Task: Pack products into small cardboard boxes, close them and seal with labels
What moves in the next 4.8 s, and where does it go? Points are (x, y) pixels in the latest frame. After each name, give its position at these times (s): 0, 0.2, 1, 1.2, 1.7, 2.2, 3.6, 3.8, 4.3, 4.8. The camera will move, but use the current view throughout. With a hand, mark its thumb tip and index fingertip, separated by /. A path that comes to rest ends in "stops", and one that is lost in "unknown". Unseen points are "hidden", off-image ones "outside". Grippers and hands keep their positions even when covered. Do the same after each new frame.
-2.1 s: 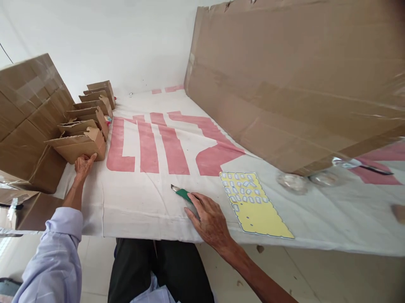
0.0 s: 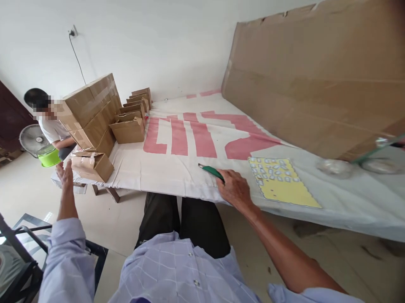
small cardboard box with clear tape on its flaps: (92, 166) (93, 165) (151, 171) (156, 173) (164, 178) (162, 174) stops
left hand: (73, 161)/(68, 163) (79, 154)/(75, 156) (137, 166)/(135, 156) (142, 172)/(141, 160) (148, 179)/(147, 163) (147, 178)/(144, 163) (149, 174)/(146, 164) stops
right hand: (219, 180)/(216, 173) (219, 179)/(215, 172) (220, 178)/(215, 171) (220, 178)/(215, 171) (205, 170)/(199, 168) (188, 160)/(184, 160) (185, 157)/(182, 162) (187, 160)/(182, 163) (188, 165)/(183, 166) (189, 169)/(182, 169)

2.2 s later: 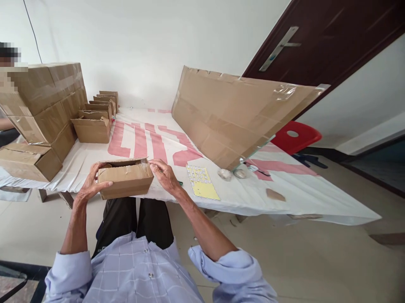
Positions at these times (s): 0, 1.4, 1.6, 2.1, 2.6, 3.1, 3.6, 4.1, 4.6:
right hand: (150, 165)/(146, 165) (147, 162)/(144, 167) (149, 165)/(144, 168) (149, 170)/(144, 170) (150, 173)/(144, 174) (150, 176)/(144, 177) (151, 180)/(144, 179) (151, 184)/(144, 184) (151, 189)/(143, 190)

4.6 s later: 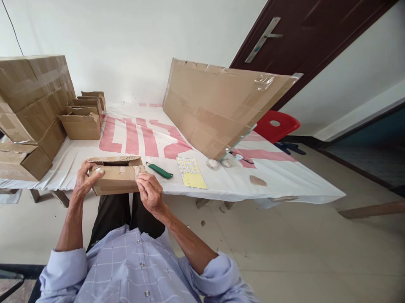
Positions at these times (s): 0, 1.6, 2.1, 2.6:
small cardboard box with clear tape on its flaps: (116, 175) hidden (113, 164) (113, 164)
right hand: (139, 183)/(133, 183) (218, 156)/(221, 157) (217, 157)/(219, 156) (212, 158)/(214, 157)

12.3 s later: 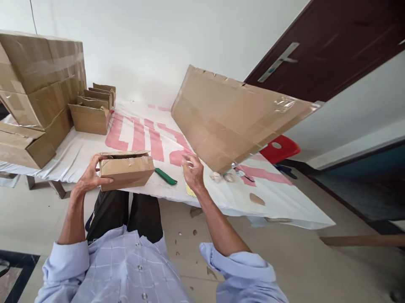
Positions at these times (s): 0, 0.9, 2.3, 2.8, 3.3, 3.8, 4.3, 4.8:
small cardboard box with clear tape on its flaps: (126, 169) (128, 171) (130, 171) (129, 172) (137, 177) (144, 174) (143, 174) (136, 166)
left hand: (114, 179)/(108, 161) (114, 187)/(109, 157) (112, 188)/(108, 156) (113, 187)/(110, 157) (123, 194)/(115, 158) (135, 197)/(124, 155) (133, 199)/(129, 160) (135, 191)/(126, 157)
right hand: (184, 158)/(179, 154) (145, 168)/(141, 162) (154, 188)/(152, 189) (144, 174)/(143, 177) (149, 178)/(146, 173) (155, 180)/(153, 175) (154, 179)/(154, 175) (138, 161)/(131, 164)

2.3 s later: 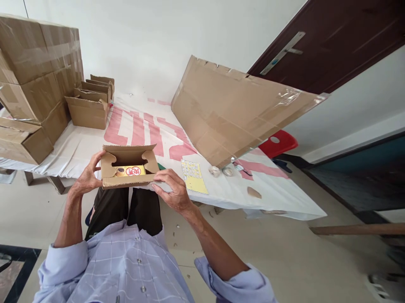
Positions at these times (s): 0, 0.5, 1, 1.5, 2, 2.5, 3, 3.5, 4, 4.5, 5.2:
small cardboard box with clear tape on its flaps: (129, 167) (129, 167) (136, 172) (143, 169) (142, 169) (135, 161) (140, 160) stops
left hand: (112, 183)/(107, 152) (112, 183)/(109, 152) (123, 189)/(114, 153) (135, 192)/(123, 150) (133, 194)/(128, 155) (135, 186)/(125, 152) (141, 184)/(131, 150) (141, 184)/(132, 150) stops
right hand: (153, 183)/(152, 184) (144, 169)/(142, 172) (149, 173)/(146, 168) (155, 174)/(153, 170) (154, 174)/(153, 169) (138, 156)/(131, 159) (137, 161)/(136, 163) (136, 161)/(135, 163) (137, 157)/(133, 159) (140, 157)/(135, 160) (138, 160)/(136, 163)

